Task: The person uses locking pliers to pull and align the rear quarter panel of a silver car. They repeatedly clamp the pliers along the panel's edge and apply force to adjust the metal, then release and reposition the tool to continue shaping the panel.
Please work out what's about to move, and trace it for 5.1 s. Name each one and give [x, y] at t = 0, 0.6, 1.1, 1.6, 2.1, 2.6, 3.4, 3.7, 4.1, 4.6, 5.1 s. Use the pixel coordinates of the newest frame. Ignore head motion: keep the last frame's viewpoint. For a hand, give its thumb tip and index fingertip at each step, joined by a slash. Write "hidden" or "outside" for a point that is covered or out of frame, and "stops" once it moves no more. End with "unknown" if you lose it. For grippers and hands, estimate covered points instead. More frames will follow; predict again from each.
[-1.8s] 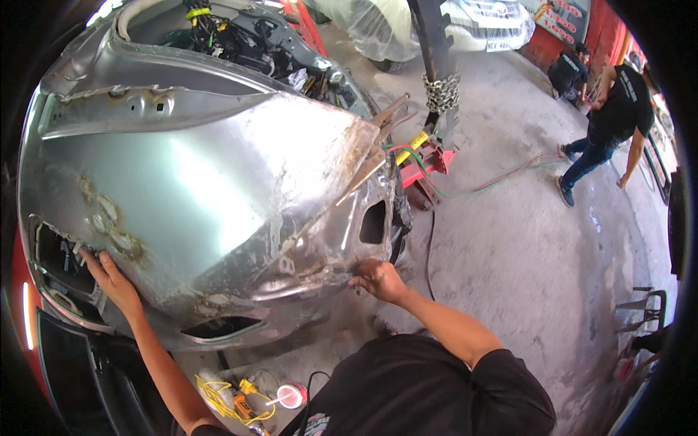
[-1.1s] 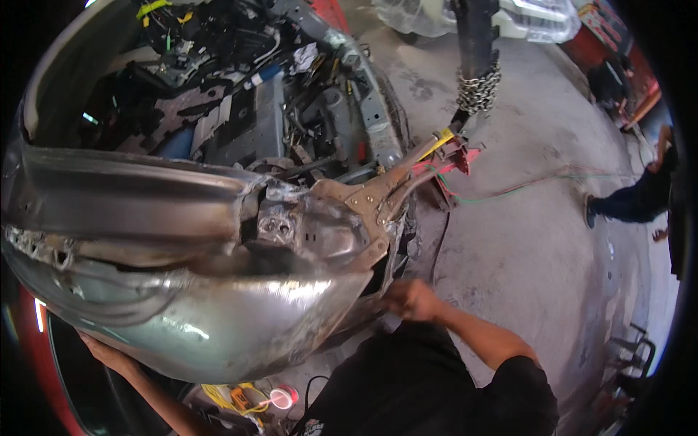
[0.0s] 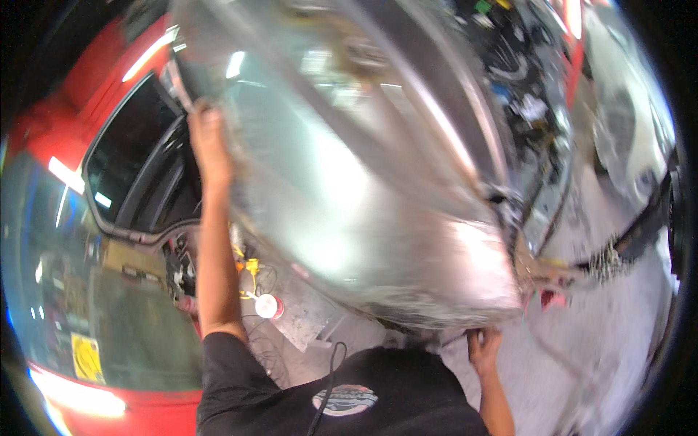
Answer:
silver rear quarter panel: [333, 191] [283, 191] [292, 221] [300, 231] [296, 203] [303, 181] [319, 233] [297, 229] [263, 261] [276, 263] [291, 259]
left hand: [208, 115]/[203, 102] [252, 96]/[227, 90] [253, 102]/[219, 98] [258, 112]/[234, 107] [234, 118]/[227, 102] [230, 118]/[223, 109] [225, 114]/[210, 101] [211, 129]/[200, 114] [186, 146]/[186, 121] [220, 167]/[224, 146] [240, 156]/[244, 145]
right hand: [470, 331]/[472, 325] [415, 309]/[405, 303] [421, 302]/[411, 296] [426, 309]/[419, 295] [355, 292]/[373, 293] [349, 289]/[365, 287] [365, 293]/[368, 287] [356, 299]/[360, 294] [340, 331]/[337, 319] [340, 338]/[353, 336] [340, 330]/[357, 329]

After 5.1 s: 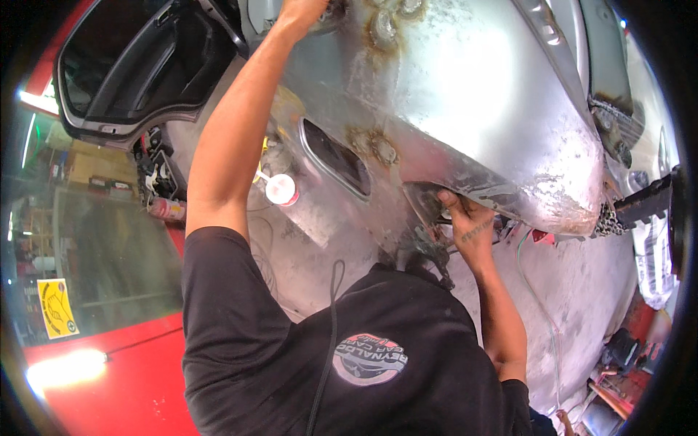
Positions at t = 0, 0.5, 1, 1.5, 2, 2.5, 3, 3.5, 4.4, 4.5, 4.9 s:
silver rear quarter panel: [398, 98] [391, 112] [374, 62] [394, 35] [389, 29] [390, 111] [426, 202] [476, 327] [408, 190] [395, 167] [385, 91]
yellow-handled locking pliers: hidden hidden hidden hidden hidden [556, 81] [556, 81] [556, 81] [568, 76] [587, 84] [632, 221]
left hand: outside outside [516, 214]/[572, 173] [515, 200]/[575, 164] [531, 185]/[575, 163] [530, 189]/[553, 180] [494, 217]/[509, 216] [448, 306]/[424, 321] [515, 213]/[526, 213] [516, 207]/[535, 201] [521, 198]/[536, 173]
right hand: [445, 193]/[448, 198] [434, 197]/[438, 190] [416, 205]/[415, 185] [485, 274]/[489, 253] [532, 279]/[533, 271] [552, 248]/[553, 243] [575, 112]/[576, 106] [558, 89]/[555, 75] [573, 90]/[567, 89] [588, 105]/[581, 99] [616, 240]/[613, 218]

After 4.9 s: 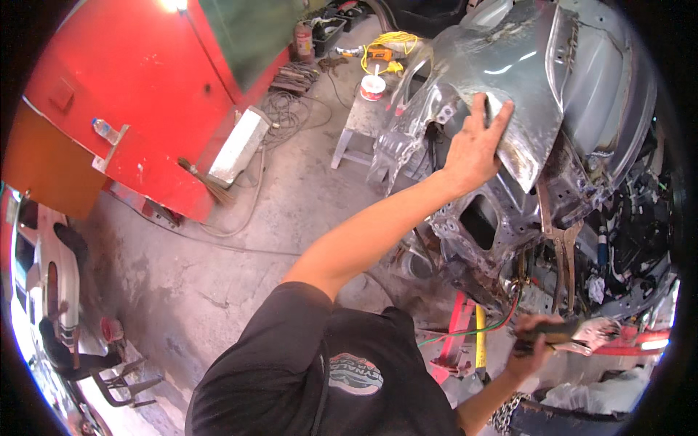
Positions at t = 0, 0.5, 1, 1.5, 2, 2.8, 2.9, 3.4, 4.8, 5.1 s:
silver rear quarter panel: [480, 82] [480, 80] [483, 76] [482, 90] [482, 90] [482, 90] [482, 90] [482, 90] [471, 84] [472, 108]
yellow-handled locking pliers: [567, 335] [371, 253] [344, 169] [369, 80] [356, 61] [379, 41] [381, 39] [371, 34] [476, 17] [488, 37]
left hand: [491, 154]/[509, 104] [477, 137]/[509, 103] [439, 113]/[459, 76] [318, 101]/[329, 114] [319, 89]/[318, 99] [342, 56]/[340, 66] [345, 55]/[342, 65] [363, 44]/[366, 53] [425, 51]/[421, 70] [443, 75]/[439, 96]
right hand: [536, 337]/[548, 315] [357, 273]/[360, 273] [330, 187]/[332, 186] [343, 83]/[352, 89] [336, 63]/[345, 67] [365, 36]/[369, 43] [366, 34]/[372, 41] [351, 34]/[376, 32] [471, 25]/[481, 16] [489, 42]/[495, 35]

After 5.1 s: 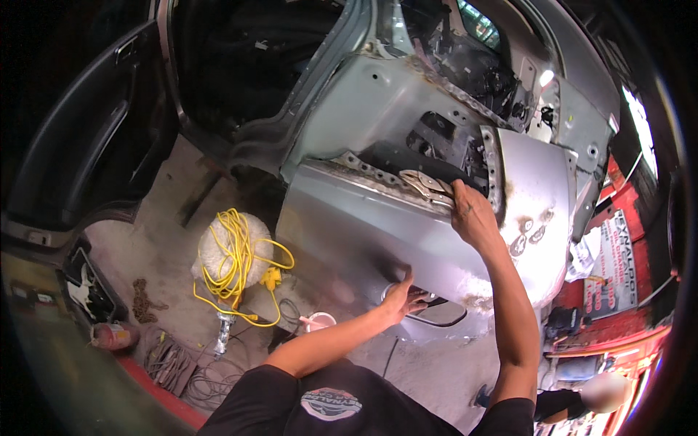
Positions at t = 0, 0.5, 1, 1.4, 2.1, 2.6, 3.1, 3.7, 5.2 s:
silver rear quarter panel: [425, 242] [428, 238] [445, 195] [480, 190] [464, 181] [452, 186] [455, 177] [460, 180] [465, 181]
yellow-handled locking pliers: [434, 191] [462, 195] [512, 148] [509, 125] [491, 117] [499, 131] [480, 121] [468, 115] [600, 175]
left hand: [412, 269]/[421, 280] [421, 278]/[428, 284] [445, 239]/[447, 249] [457, 215]/[460, 222] [454, 215]/[458, 221] [459, 217]/[463, 227] [455, 205]/[459, 219] [447, 206]/[457, 216] [437, 203]/[449, 215]
right hand: [458, 209]/[457, 192] [479, 221]/[480, 200] [529, 185]/[530, 163] [516, 149]/[524, 133] [505, 148]/[512, 132] [514, 157]/[518, 139] [502, 142]/[503, 119] [502, 132]/[502, 121] [593, 186]/[593, 193]

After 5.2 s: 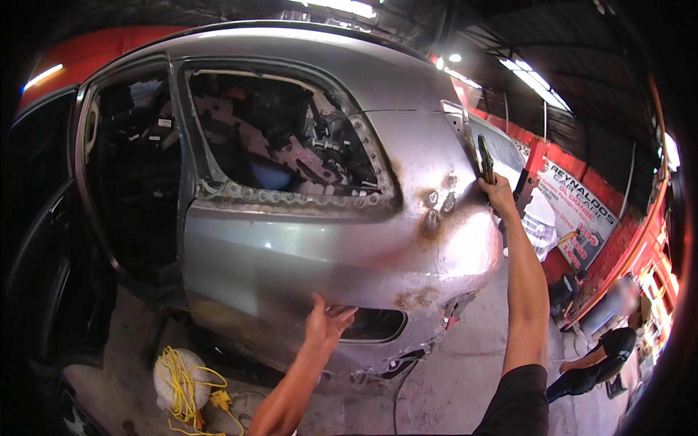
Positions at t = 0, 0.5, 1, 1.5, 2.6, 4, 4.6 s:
silver rear quarter panel: [354, 253] [356, 253] [340, 256] [339, 263] [342, 265] [370, 253] [333, 264]
yellow-handled locking pliers: [481, 161] [480, 155] [489, 158] [494, 155] [499, 156] [471, 145] [485, 156]
right hand: [479, 178]/[485, 183] [480, 176]/[485, 181] [483, 177]/[485, 180] [489, 170]/[491, 176] [493, 172]/[495, 177] [474, 177]/[481, 178] [484, 173]/[486, 172]

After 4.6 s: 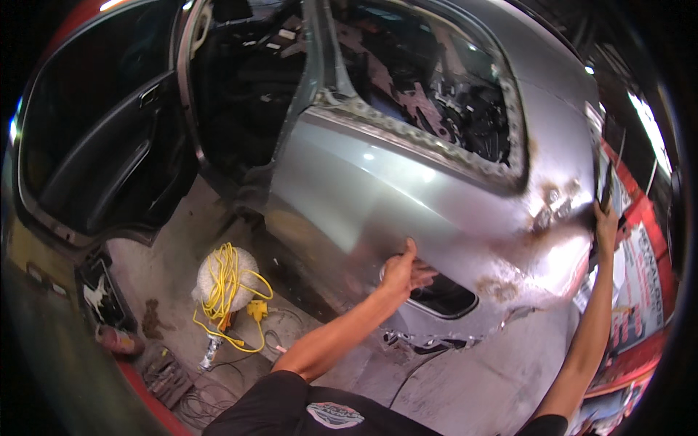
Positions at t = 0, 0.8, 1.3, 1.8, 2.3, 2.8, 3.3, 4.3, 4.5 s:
silver rear quarter panel: [431, 223] [451, 217] [472, 215] [465, 222] [460, 221] [432, 219] [402, 206] [393, 197] [393, 196]
yellow-handled locking pliers: [603, 185] [607, 192] [600, 273] [581, 285] [585, 282] [588, 285] [387, 133] [381, 123] [381, 124]
left hand: [410, 238]/[425, 255] [406, 236]/[421, 253] [398, 225]/[406, 238] [397, 222]/[400, 230] [399, 224]/[406, 234] [405, 239]/[421, 253] [429, 247]/[443, 263] [433, 249]/[450, 266] [434, 250]/[450, 267]
right hand: [597, 202]/[598, 203] [596, 201]/[601, 196] [586, 280]/[585, 283] [572, 283]/[565, 289] [575, 283]/[575, 284] [576, 288]/[581, 287] [421, 146]/[408, 111] [403, 135]/[389, 107] [403, 133]/[389, 107]

